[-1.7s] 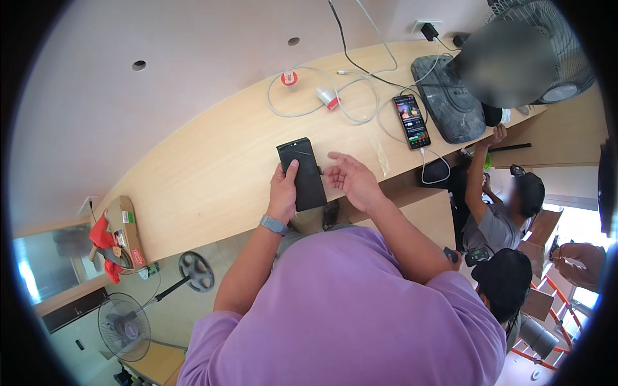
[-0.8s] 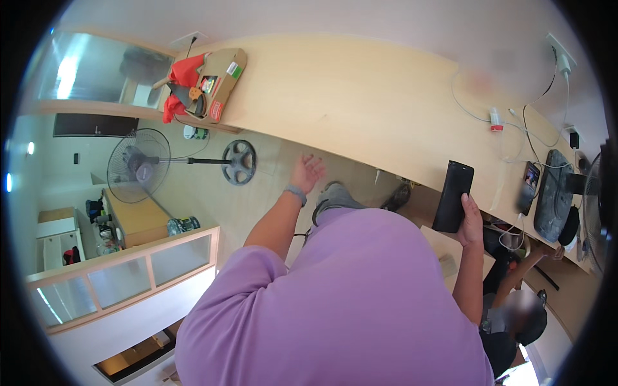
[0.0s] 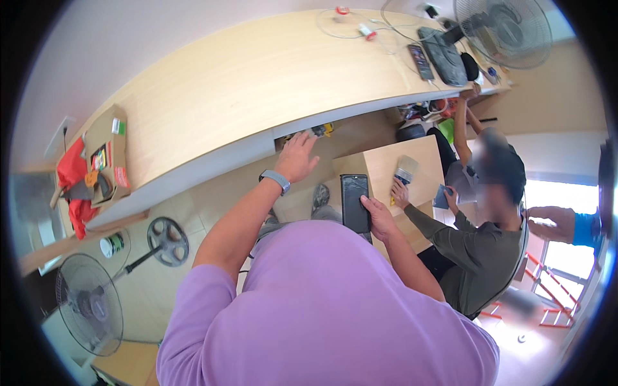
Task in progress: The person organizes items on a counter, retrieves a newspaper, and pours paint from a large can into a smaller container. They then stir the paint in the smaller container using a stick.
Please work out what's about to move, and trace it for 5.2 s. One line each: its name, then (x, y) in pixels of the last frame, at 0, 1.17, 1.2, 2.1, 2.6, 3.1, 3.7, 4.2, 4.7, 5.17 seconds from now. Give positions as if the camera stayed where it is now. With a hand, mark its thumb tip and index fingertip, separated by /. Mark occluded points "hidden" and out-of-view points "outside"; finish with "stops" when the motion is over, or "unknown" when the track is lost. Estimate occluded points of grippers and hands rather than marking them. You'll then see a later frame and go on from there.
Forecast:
black phone with clear plastic wrap: (355, 203) (402, 194) (402, 192) (366, 126) (377, 142) (342, 137) (338, 145) (332, 154) (351, 162) (366, 162)
white drawer: (333, 118) (349, 151) (349, 152) (377, 146) stops
left hand: (313, 150)/(306, 138) (305, 173)/(307, 170) (307, 177)/(309, 174) (340, 203)/(342, 198) (367, 128)/(364, 124) (348, 169)/(349, 165) (341, 178)/(337, 175) (332, 164)/(330, 165) (333, 191)/(331, 192) (334, 163)/(334, 168)
right hand: (364, 197)/(356, 200) (411, 188)/(405, 190) (410, 185)/(404, 188) (372, 119)/(368, 126) (378, 134)/(376, 140) (342, 130)/(334, 135) (336, 147)/(332, 145) (324, 152)/(321, 154) (362, 169)/(367, 169) (380, 168)/(377, 167)

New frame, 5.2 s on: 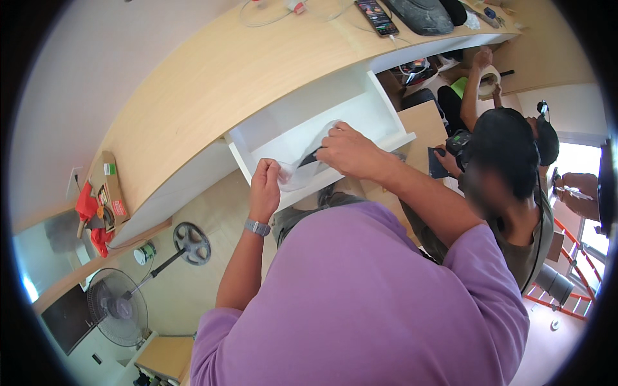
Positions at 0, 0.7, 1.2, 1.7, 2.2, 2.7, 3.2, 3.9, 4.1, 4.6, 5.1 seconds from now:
black phone with clear plastic wrap: (315, 154) (335, 130) (315, 133) (273, 125) (240, 137) (215, 149) (215, 147) (200, 108) (199, 94) (193, 85) (192, 91)
white drawer: (319, 137) (319, 137) (319, 137) (319, 137) (319, 137) (319, 137) (319, 137) (306, 117) (305, 119) (288, 110) (288, 110)
left hand: (277, 163)/(281, 168) (318, 132)/(317, 135) (262, 96)/(273, 96) (251, 119)/(260, 116) (234, 128)/(259, 127) (205, 126)/(229, 117) (217, 153)/(227, 139) (198, 97)/(199, 104) (198, 83)/(191, 85) (204, 101)/(179, 90) (219, 99)/(185, 97)
right hand: (332, 159)/(330, 158) (346, 129)/(361, 120) (304, 135)/(300, 125) (269, 141)/(282, 122) (246, 150)/(250, 122) (213, 165)/(217, 150) (221, 145)/(223, 145) (244, 150)/(246, 138) (277, 146)/(278, 135) (310, 134)/(313, 132) (304, 138)/(306, 134)

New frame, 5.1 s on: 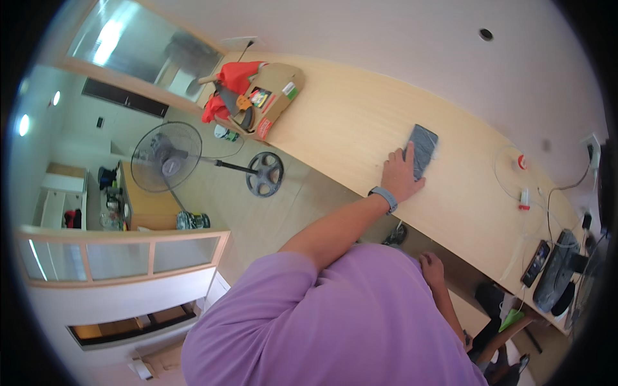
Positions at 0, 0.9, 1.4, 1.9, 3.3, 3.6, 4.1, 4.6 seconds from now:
left hand: (424, 180)/(410, 142) (319, 228)/(319, 210) (269, 250)/(268, 245) (264, 274)/(264, 272) (238, 226)/(240, 224) (249, 208)/(248, 206) (278, 225)/(282, 219) (303, 211)/(300, 207)
right hand: (422, 257)/(424, 253) (418, 288)/(422, 285) (363, 244)/(367, 247) (323, 205)/(329, 207) (292, 279)/(295, 279) (283, 286)/(286, 287) (301, 300)/(298, 299) (327, 375)/(328, 371)

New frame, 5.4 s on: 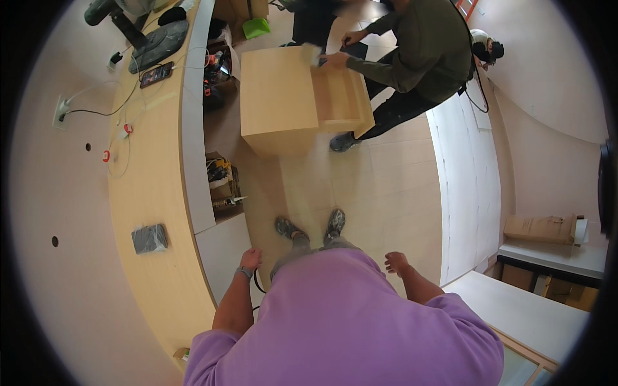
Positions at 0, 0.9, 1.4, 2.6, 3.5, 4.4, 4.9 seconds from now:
left hand: (260, 248)/(261, 250) (275, 273)/(276, 276) (219, 219)/(211, 210) (177, 171)/(164, 147) (189, 163)/(173, 142) (406, 160)/(394, 160) (486, 77)/(478, 75)
right hand: (384, 255)/(383, 256) (378, 216)/(376, 217) (370, 206)/(369, 206) (295, 103)/(302, 109) (344, 202)/(348, 206) (438, 176)/(434, 178) (474, 148)/(471, 150)

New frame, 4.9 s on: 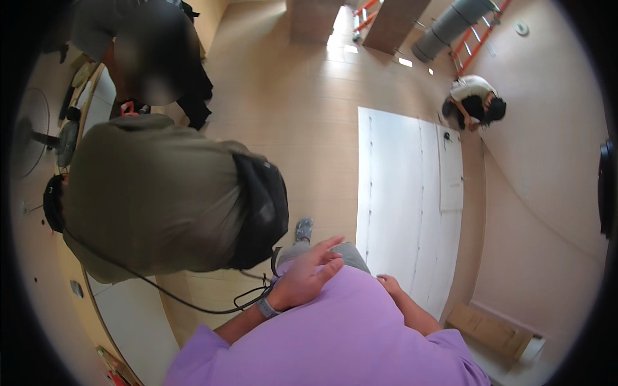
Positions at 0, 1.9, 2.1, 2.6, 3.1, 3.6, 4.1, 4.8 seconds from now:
left hand: (338, 263)/(340, 240) outside (145, 2)/(138, 9) (127, 30)/(124, 34) (118, 27)/(111, 30) (109, 36)/(107, 41) (128, 19)/(117, 25) (127, 16)/(120, 16)
right hand: (375, 279)/(376, 276) outside outside outside outside stops

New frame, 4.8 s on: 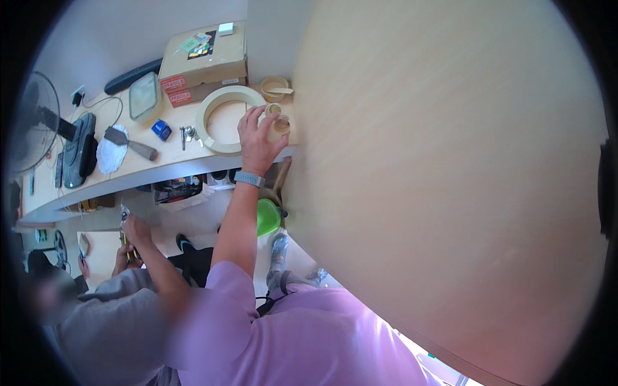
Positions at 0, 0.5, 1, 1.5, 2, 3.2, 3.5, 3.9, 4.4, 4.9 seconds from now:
small coils of beige edge banding: (277, 120) (276, 212) (334, 312) (350, 317) (358, 312) (416, 308) (428, 307) (377, 306) (260, 379) outside
medium coil of tan edge banding: (275, 90) (275, 90) (275, 90) (275, 90) (275, 90) (280, 84) (273, 107) (276, 311) outside outside
left hand: (284, 134)/(277, 115) (287, 226)/(271, 207) (340, 327)/(332, 310) (349, 335)/(347, 319) (332, 328)/(325, 312) (291, 94)/(268, 76) (290, 116)/(254, 96) (290, 317)/(253, 311) outside outside
right hand: (364, 299)/(364, 298) (343, 292)/(340, 275) (325, 322)/(323, 295) (335, 322)/(339, 302) (346, 315)/(350, 303) (419, 306)/(432, 297) (415, 305)/(426, 293) (365, 312)/(368, 299) outside/(248, 376) outside

